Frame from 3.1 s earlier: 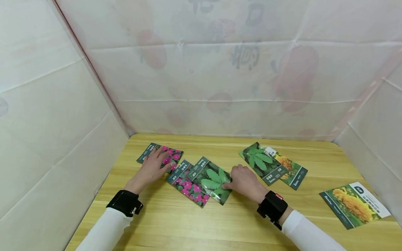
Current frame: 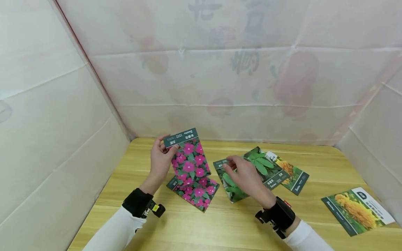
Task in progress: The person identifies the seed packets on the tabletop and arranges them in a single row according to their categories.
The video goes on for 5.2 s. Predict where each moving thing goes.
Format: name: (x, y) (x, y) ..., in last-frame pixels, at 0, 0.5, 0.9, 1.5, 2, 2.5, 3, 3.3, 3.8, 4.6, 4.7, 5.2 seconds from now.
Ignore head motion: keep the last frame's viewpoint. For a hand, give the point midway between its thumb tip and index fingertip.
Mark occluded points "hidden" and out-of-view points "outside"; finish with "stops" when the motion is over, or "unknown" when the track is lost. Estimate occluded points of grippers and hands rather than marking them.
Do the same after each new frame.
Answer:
pink flower seed packet: (187, 155) (199, 145) (201, 144) (210, 154) (216, 168) (214, 175) (197, 172) (179, 172) (154, 177) (146, 187) stops
left hand: (169, 140) (176, 146) (181, 151) (195, 163) (191, 157) (199, 166) (181, 164) (162, 164) (138, 170) (130, 183) stops
right hand: (222, 164) (226, 165) (228, 160) (236, 154) (238, 155) (234, 159) (235, 159) (237, 159) (238, 161) (235, 162) stops

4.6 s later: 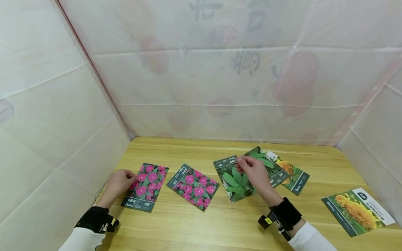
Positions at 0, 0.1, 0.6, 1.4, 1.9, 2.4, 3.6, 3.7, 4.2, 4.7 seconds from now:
pink flower seed packet: (193, 187) (193, 187) (193, 187) (193, 187) (196, 189) (195, 186) (201, 187) (203, 187) (208, 193) (209, 194)
left hand: (130, 182) (131, 182) (131, 182) (173, 168) (184, 167) (183, 167) (179, 163) (182, 163) (197, 175) (197, 182)
right hand: (235, 162) (235, 162) (235, 163) (215, 178) (216, 188) (215, 189) (221, 178) (222, 176) (223, 175) (221, 173)

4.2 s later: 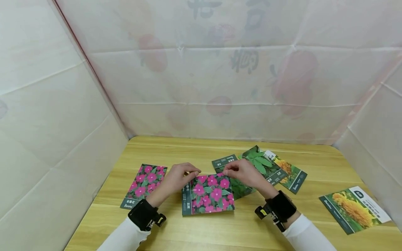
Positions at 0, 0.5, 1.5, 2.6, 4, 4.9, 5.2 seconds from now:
pink flower seed packet: (208, 195) (210, 196) (205, 176) (205, 181) (176, 192) stops
left hand: (196, 175) (196, 182) (186, 176) (189, 173) (162, 183) (179, 197) (178, 197)

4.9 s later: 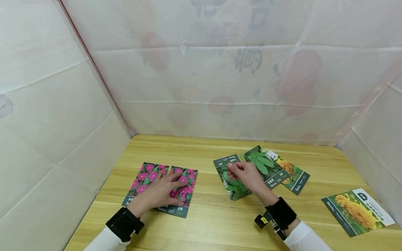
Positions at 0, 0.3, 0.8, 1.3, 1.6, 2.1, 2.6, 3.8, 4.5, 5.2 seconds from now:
green leaf seed packet: (234, 178) (234, 178) (234, 178) (234, 178) (234, 178) (233, 177) (234, 178) (232, 174) (232, 175) (225, 157)
left hand: (181, 196) (179, 196) (189, 177) (202, 165) (204, 163) (204, 164) (204, 164) (205, 163) (207, 165) (200, 160)
right hand: (226, 170) (226, 170) (234, 163) (235, 167) (238, 173) (240, 184) (238, 180) (239, 165) (238, 165) (249, 159)

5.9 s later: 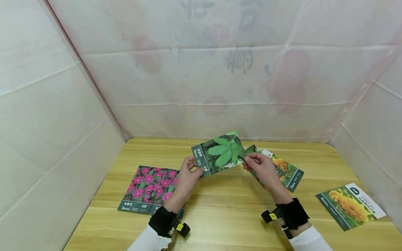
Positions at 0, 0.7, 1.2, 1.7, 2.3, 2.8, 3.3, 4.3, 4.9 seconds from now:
green leaf seed packet: (219, 154) (220, 162) (223, 166) (221, 161) (220, 164) (215, 173) (209, 187) (206, 194) (205, 195)
left hand: (198, 165) (196, 164) (200, 172) (200, 172) (199, 176) (184, 168) (179, 166) stops
right hand: (244, 159) (244, 156) (245, 154) (237, 157) (236, 161) (230, 167) (223, 179) (220, 186) (239, 170)

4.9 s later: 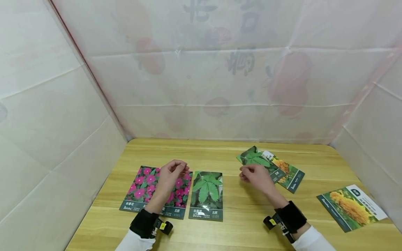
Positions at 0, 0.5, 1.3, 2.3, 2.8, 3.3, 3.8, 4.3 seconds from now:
green leaf seed packet: (261, 167) (261, 167) (261, 167) (261, 166) (259, 165) (246, 165) (235, 169) (234, 170)
left hand: (182, 166) (183, 165) (185, 165) (185, 164) (184, 163) (198, 164) (214, 169) (215, 169)
right hand: (240, 171) (260, 162) (261, 170) (271, 161) (269, 161) (255, 166) (245, 169) (244, 170)

